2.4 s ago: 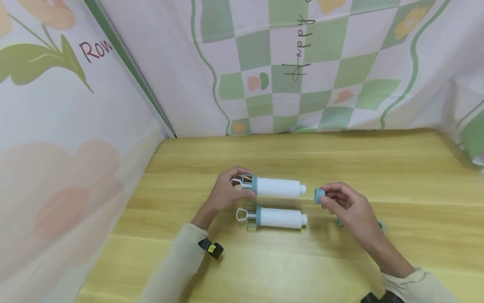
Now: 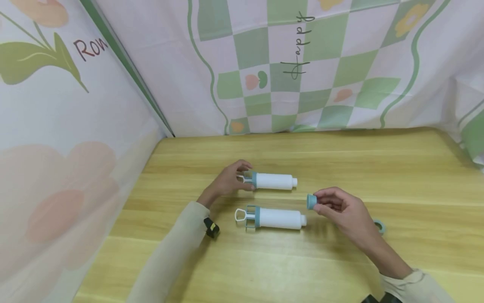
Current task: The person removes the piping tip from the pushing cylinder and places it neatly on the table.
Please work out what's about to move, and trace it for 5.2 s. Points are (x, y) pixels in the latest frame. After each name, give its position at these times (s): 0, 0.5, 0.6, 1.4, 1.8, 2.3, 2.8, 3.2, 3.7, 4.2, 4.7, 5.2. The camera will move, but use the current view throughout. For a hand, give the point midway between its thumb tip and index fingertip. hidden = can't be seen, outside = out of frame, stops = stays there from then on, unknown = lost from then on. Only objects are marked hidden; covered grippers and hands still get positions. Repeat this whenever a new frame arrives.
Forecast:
teal screw ring cap: (312, 201) (307, 202) (305, 202) (297, 204) (297, 205) (294, 208) (293, 210) (290, 211) (287, 208) (283, 204) (285, 207) (287, 207)
left hand: (263, 178) (259, 176) (257, 177) (265, 188) (270, 194) (281, 204) (295, 209) (298, 213) (296, 209) stops
right hand: (324, 201) (319, 201) (318, 201) (311, 203) (311, 204) (307, 206) (306, 208) (303, 209) (304, 207) (309, 210) stops

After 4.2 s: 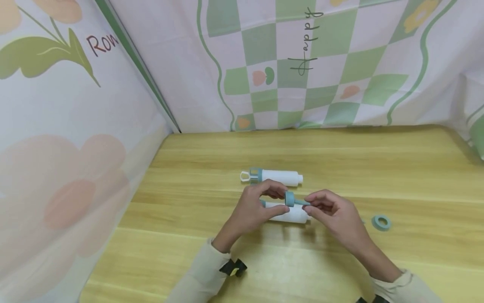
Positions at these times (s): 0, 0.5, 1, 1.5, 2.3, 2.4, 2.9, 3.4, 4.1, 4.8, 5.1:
teal screw ring cap: (290, 199) (291, 201) (293, 202) (293, 201) (290, 198) (290, 198) (290, 199) (292, 200) (296, 199) (317, 194) (326, 191)
long teal piping tip: (300, 202) (300, 204) (300, 203) (287, 201) (283, 198) (283, 198) (282, 199) (284, 200) (288, 200) (296, 190) (301, 184)
left hand: (299, 201) (300, 203) (301, 203) (301, 202) (298, 199) (297, 199) (296, 201) (297, 202) (298, 202) (300, 196) (305, 191)
right hand: (315, 205) (315, 205) (313, 205) (312, 205) (310, 204) (309, 202) (303, 200) (304, 200) (309, 198) (329, 195) (338, 191)

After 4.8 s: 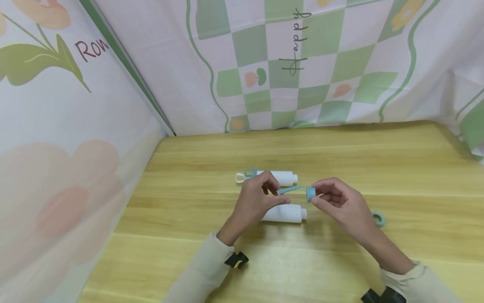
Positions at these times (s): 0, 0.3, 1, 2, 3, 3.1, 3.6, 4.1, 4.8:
teal screw ring cap: (311, 194) (320, 190) (338, 181) (352, 170) (356, 175) stops
long teal piping tip: (290, 189) (294, 183) (309, 172) (322, 168) (332, 175) (332, 175) (335, 178) (339, 179) (340, 182)
left hand: (294, 196) (299, 191) (313, 180) (326, 175) (334, 180) (335, 181) (338, 182) stops
right hand: (323, 194) (331, 190) (347, 180) (361, 169) (363, 174) (364, 175) (365, 176) (365, 177) (366, 173)

